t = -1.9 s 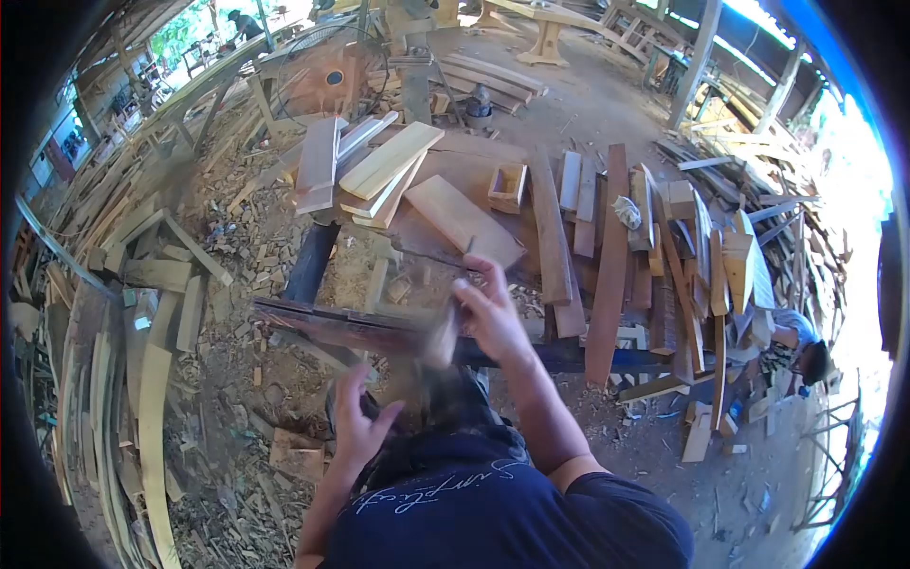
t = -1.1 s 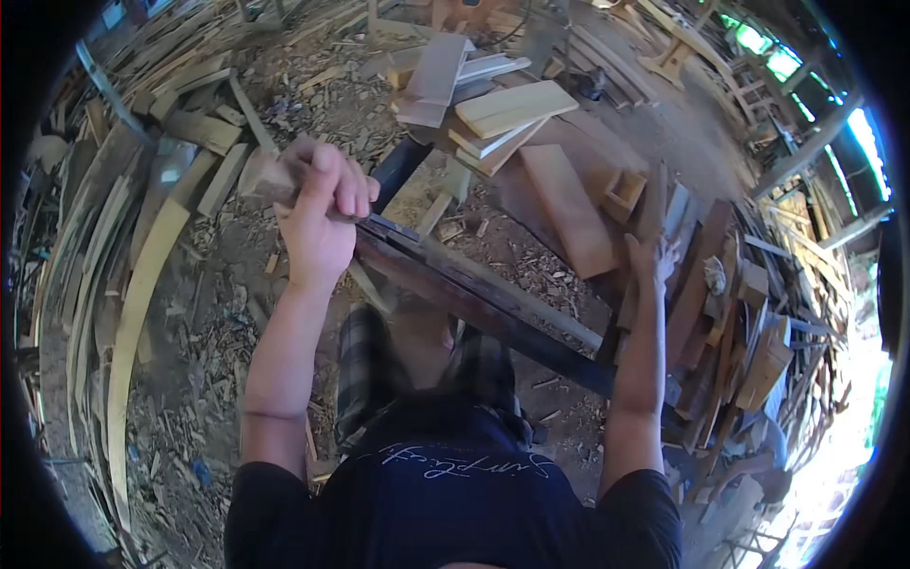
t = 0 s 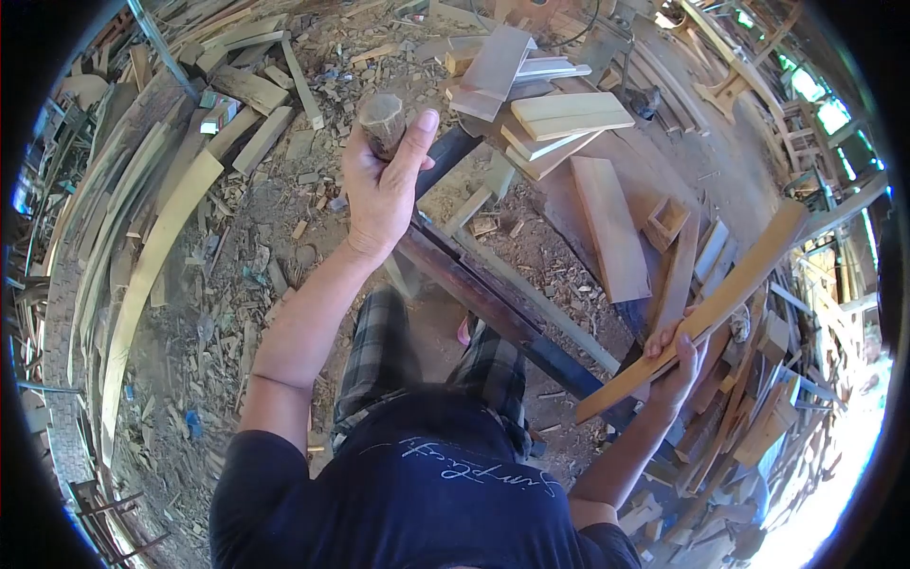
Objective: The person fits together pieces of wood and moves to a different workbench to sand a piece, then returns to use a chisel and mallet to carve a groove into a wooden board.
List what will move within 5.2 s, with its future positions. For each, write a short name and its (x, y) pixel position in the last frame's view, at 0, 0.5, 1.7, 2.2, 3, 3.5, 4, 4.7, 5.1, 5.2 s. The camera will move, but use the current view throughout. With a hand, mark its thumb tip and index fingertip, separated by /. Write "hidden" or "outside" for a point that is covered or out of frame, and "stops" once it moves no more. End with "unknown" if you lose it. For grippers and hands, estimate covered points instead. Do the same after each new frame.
chisel with a thick wooden handle: (387, 149) (394, 161) (513, 216) (524, 216) (547, 254) (549, 266) (551, 256) (521, 238) (533, 263) (528, 264)
long narrow wooden plank: (702, 319) (671, 314) (761, 370) (787, 386) (779, 348) (722, 316) (688, 376) (815, 354) (769, 347) (770, 350)
left hand: (431, 118)/(420, 118) (436, 129)/(429, 141) (557, 237)/(550, 215) (554, 233)/(553, 211) (564, 270)/(552, 250) (567, 281)/(547, 251) (566, 266)/(546, 239) (537, 244)/(516, 233) (551, 275)/(534, 242) (547, 274)/(531, 243)
right hand: (685, 336)/(690, 309) (642, 340)/(654, 314) (723, 367)/(750, 327) (734, 368)/(759, 326) (686, 358)/(727, 333) (658, 367)/(719, 316) (685, 382)/(708, 340) (760, 354)/(785, 327) (709, 353)/(750, 322) (709, 358)/(751, 327)

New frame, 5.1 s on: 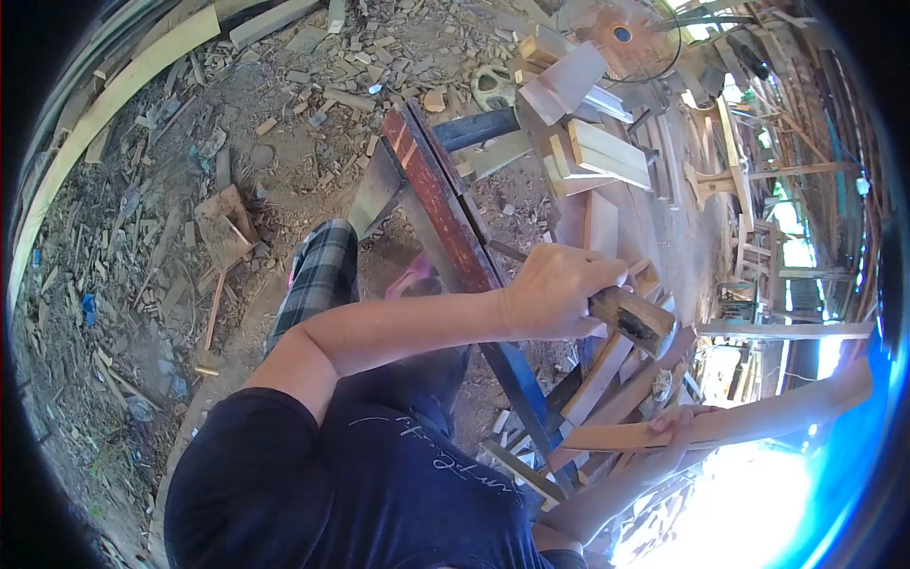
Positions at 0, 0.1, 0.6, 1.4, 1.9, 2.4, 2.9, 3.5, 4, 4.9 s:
chisel with a thick wooden handle: (594, 300) (587, 297) (586, 286) (588, 260) (588, 260) (563, 206) (541, 169) (558, 198) (576, 240) (582, 281)
long narrow wooden plank: (725, 424) (725, 426) (746, 447) (747, 399) (757, 450) (750, 416) (699, 374) (703, 362) (710, 319) (730, 390)
left hand: (602, 316)/(608, 285) (597, 312)/(602, 284) (599, 298)/(595, 278) (608, 270)/(594, 254) (604, 269)/(593, 251) (603, 208)/(590, 204) (590, 188)/(569, 192) (604, 217)/(598, 196) (595, 253)/(585, 235) (598, 291)/(595, 269)
right hand: (683, 414)/(711, 402) (681, 417)/(710, 404) (733, 447)/(747, 430) (685, 401)/(718, 381) (713, 416)/(746, 394) (700, 420)/(727, 398) (648, 387)/(677, 369) (655, 380)/(683, 362) (659, 384)/(709, 350) (680, 396)/(702, 384)

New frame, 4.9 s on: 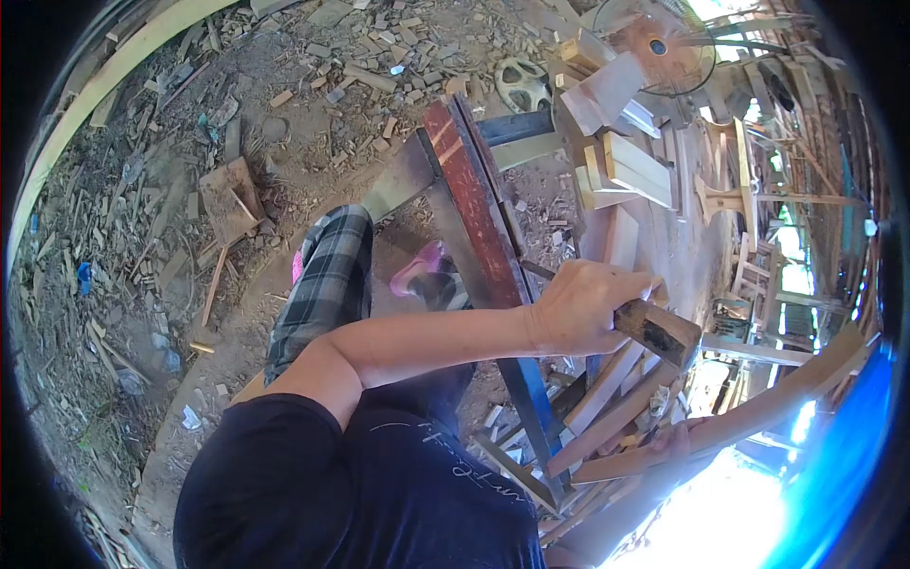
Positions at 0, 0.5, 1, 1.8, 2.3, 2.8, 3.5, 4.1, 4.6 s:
chisel with a thick wooden handle: (620, 313) (621, 309) (625, 297) (629, 290) (631, 302) (632, 306) (631, 302) (626, 291) (624, 292)
long narrow wooden plank: (732, 424) (743, 426) (675, 369) (691, 369) (725, 430) (739, 485) (752, 454) (679, 361) (689, 378)
left hand: (633, 324)/(635, 304) (635, 320)/(626, 298) (637, 312)/(633, 285) (643, 306)/(640, 283) (635, 316)/(640, 291) (635, 316)/(640, 293) (640, 311)/(638, 291) (635, 305)/(633, 285) (629, 308)/(636, 281)
right hand: (688, 424)/(708, 415) (681, 432)/(697, 421) (676, 440)/(698, 423) (673, 424)/(708, 417) (686, 445)/(715, 434) (714, 453)/(726, 455) (697, 435)/(728, 427) (644, 416)/(698, 414) (622, 406)/(663, 389)

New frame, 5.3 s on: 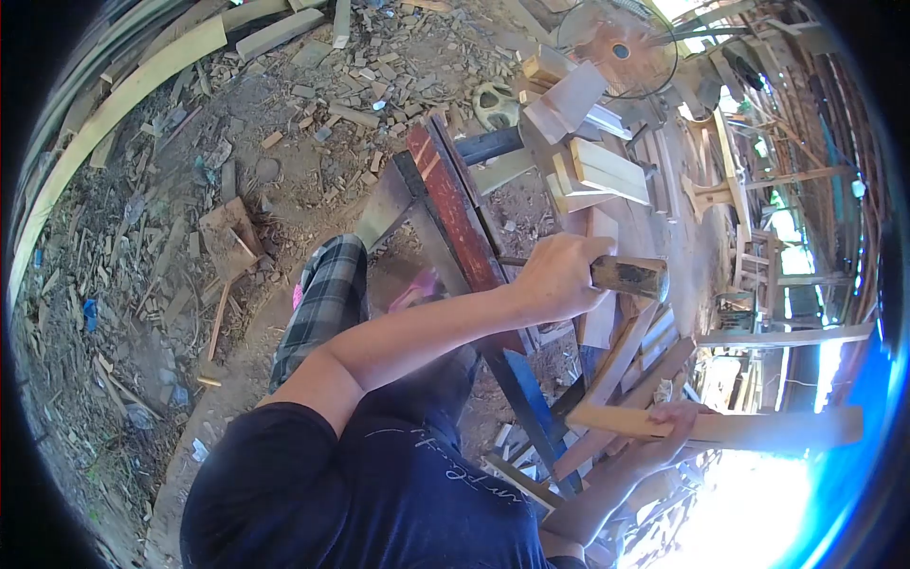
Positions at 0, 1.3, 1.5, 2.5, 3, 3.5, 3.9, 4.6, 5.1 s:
chisel with a thick wooden handle: (594, 270) (589, 255) (587, 257) (583, 250) (585, 242) (580, 232) (450, 140) (560, 167) (581, 213)
long narrow wooden plank: (718, 430) (661, 332) (750, 423) (676, 332) (655, 363) (547, 272) (555, 251) (586, 298) (654, 329)
left hand: (602, 282)/(604, 262) (599, 261)/(594, 247) (597, 264)/(592, 249) (593, 255)/(588, 238) (596, 251)/(594, 230) (613, 239)/(602, 226) (473, 99)/(455, 135) (591, 180)/(564, 181) (609, 228)/(600, 216)
right hand: (674, 408)/(692, 397) (637, 380)/(654, 367) (692, 399)/(723, 386) (640, 386)/(692, 359) (602, 376)/(633, 364) (525, 284)/(560, 294) (524, 288)/(564, 295) (553, 320)/(574, 333) (613, 346)/(637, 345)

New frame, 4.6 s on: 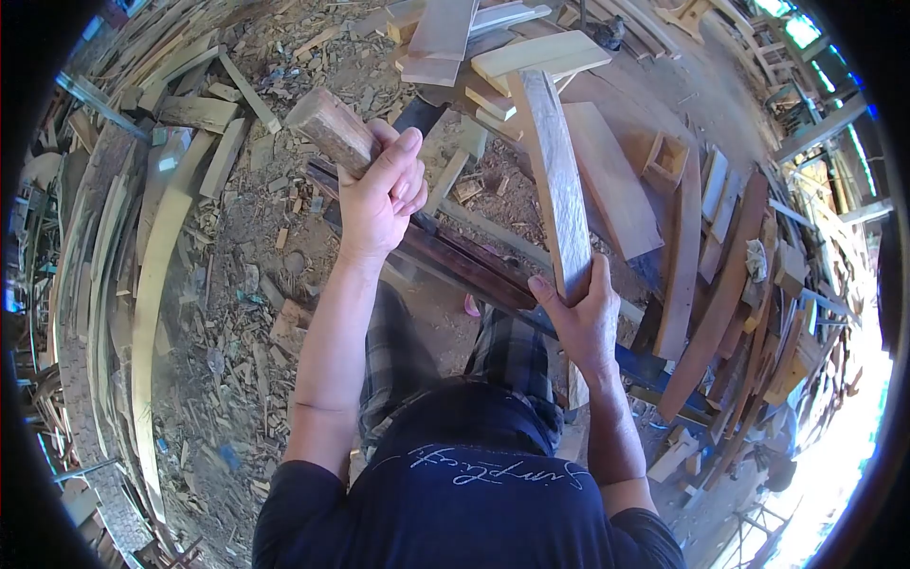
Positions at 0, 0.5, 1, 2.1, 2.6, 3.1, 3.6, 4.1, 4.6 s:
chisel with a thick wooden handle: (364, 156) (444, 166) (491, 190) (454, 176) (350, 164) (254, 193) (291, 153) stops
long narrow wooden plank: (566, 228) (655, 230) (772, 288) (677, 247) (534, 241) (541, 236) stops
left hand: (410, 131)/(389, 159) (490, 155)/(469, 150) (510, 187)/(484, 178) (473, 166)/(451, 154) (376, 138)/(374, 141) (237, 147)/(256, 173) (312, 114)/(307, 119) (304, 117)/(315, 121) (305, 112)/(306, 118)
right hand: (534, 280)/(579, 274) (604, 286)/(647, 259) (700, 318)/(753, 248) (606, 306)/(643, 261) (500, 278)/(545, 266) stops

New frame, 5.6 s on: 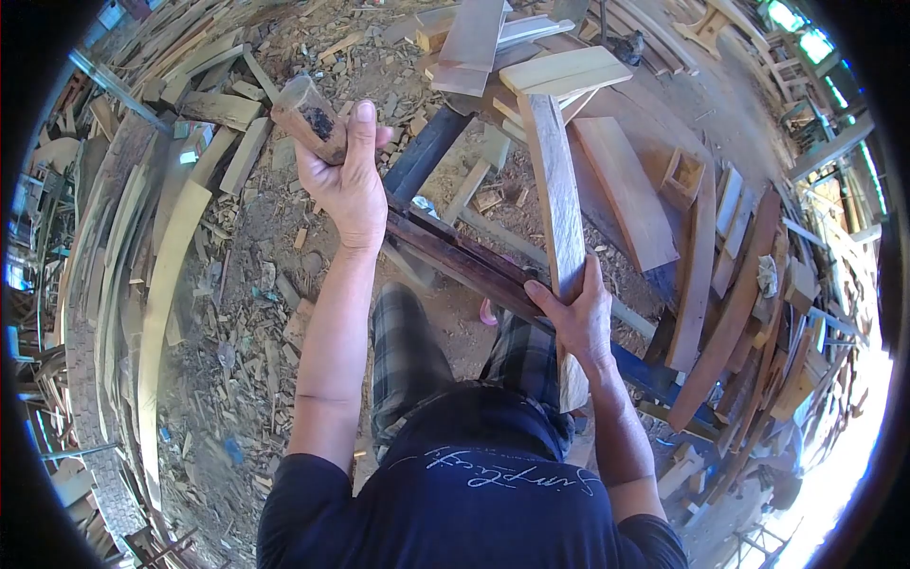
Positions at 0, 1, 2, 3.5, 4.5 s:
chisel with a thick wooden handle: (336, 149) (354, 148) (342, 147) (303, 106) (362, 139)
long narrow wooden plank: (564, 239) (718, 145) (567, 237) (531, 197) (389, 95)
left hand: (359, 106)/(345, 117) (380, 110)/(355, 118) (364, 114)/(342, 122) (331, 73)/(328, 94) (398, 131)/(381, 124)
right hand: (530, 285)/(574, 272) (579, 64)/outside (553, 280)/(580, 238) (514, 253)/(544, 233) (436, 165)/(495, 108)

